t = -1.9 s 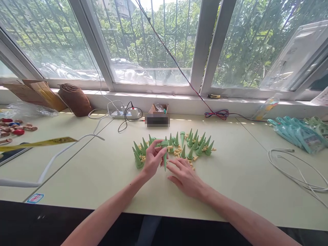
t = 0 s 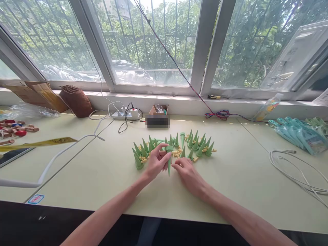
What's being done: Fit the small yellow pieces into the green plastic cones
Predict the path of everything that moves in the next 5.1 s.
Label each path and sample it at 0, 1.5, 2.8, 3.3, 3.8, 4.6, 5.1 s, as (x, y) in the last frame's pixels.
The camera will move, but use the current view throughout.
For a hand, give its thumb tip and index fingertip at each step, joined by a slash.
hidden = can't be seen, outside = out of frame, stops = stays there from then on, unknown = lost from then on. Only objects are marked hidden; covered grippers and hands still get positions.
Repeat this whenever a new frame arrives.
green plastic cone: (169, 161) (173, 173) (173, 173) (173, 173) (173, 171) (174, 168) (174, 167)
small yellow piece: (172, 165) (180, 159) stops
left hand: (172, 153)/(170, 148) (179, 165)/(179, 165) (176, 159)/(174, 167) (176, 156)/(175, 162) (178, 161)/(178, 159) (177, 158)/(174, 160) (177, 158)/(173, 160)
right hand: (181, 168)/(172, 170) (183, 159)/(180, 160) (181, 161)/(178, 162) (183, 159)/(181, 161) (183, 160)/(181, 160) (182, 160)/(180, 160) (184, 161)/(180, 162)

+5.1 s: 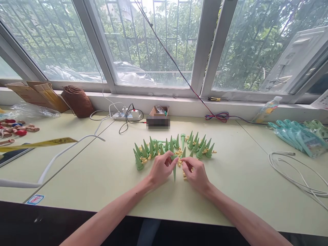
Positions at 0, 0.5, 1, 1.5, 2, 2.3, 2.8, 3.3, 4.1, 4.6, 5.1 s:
left hand: (178, 159)/(174, 161) (177, 159)/(174, 161) (177, 159)/(173, 161) (177, 159)/(173, 160) (176, 158)/(173, 159) (177, 158)/(173, 159) (177, 159)/(174, 160) (179, 163)/(179, 155) stops

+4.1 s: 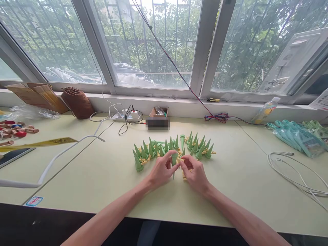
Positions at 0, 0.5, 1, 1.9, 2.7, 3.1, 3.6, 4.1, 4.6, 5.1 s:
right hand: (181, 162)/(180, 163) (182, 161)/(182, 168) (182, 161)/(181, 162) (183, 160)/(181, 160) (183, 160)/(182, 164) (184, 159)/(185, 168) (183, 160)/(182, 164) (182, 161)/(180, 161) (183, 160)/(181, 165) (181, 162)/(181, 161)

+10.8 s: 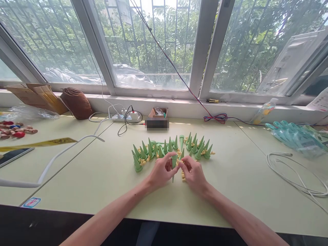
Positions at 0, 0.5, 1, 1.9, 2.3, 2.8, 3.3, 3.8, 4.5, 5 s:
green plastic cone: (174, 164) (174, 165) (174, 164) (174, 164) (174, 165) (174, 164) (177, 161) (175, 161) (180, 166) (199, 157)
left hand: (178, 167)/(178, 156) (179, 167)/(178, 156) (178, 166)/(178, 156) (179, 167)/(178, 156) (179, 167)/(179, 156) (178, 167)/(179, 156) (176, 165)/(179, 152) (177, 163)/(179, 161) (180, 169)/(183, 168) (177, 163)/(180, 163)
right hand: (180, 163)/(181, 166) (181, 162)/(182, 169) (180, 163)/(181, 167) (181, 163)/(184, 171) (181, 162)/(186, 170) (181, 162)/(186, 170) (184, 159)/(189, 169) (184, 159)/(189, 170) (182, 167)/(183, 170) (200, 154)/(204, 159)

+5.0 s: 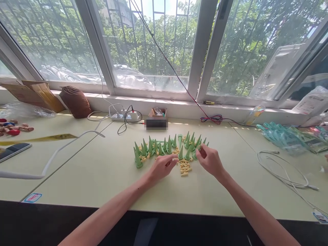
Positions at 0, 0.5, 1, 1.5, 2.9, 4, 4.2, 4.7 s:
green plastic cone: (188, 155) (188, 155) (188, 155) (188, 155) (186, 156) (177, 165) (177, 164) (174, 158)
left hand: (176, 160)/(178, 160) (176, 159)/(177, 162) (176, 160)/(174, 167) (177, 161)/(175, 167) (177, 162)/(175, 169) (179, 167)/(181, 166) (179, 166)/(180, 167) (176, 163)/(168, 167)
right hand: (197, 151)/(201, 156) (196, 155)/(194, 156) (193, 150)/(191, 150) (191, 150)/(188, 151) (187, 153)/(185, 153) (183, 164)/(179, 165) (183, 162)/(179, 162) (186, 156)/(185, 161)

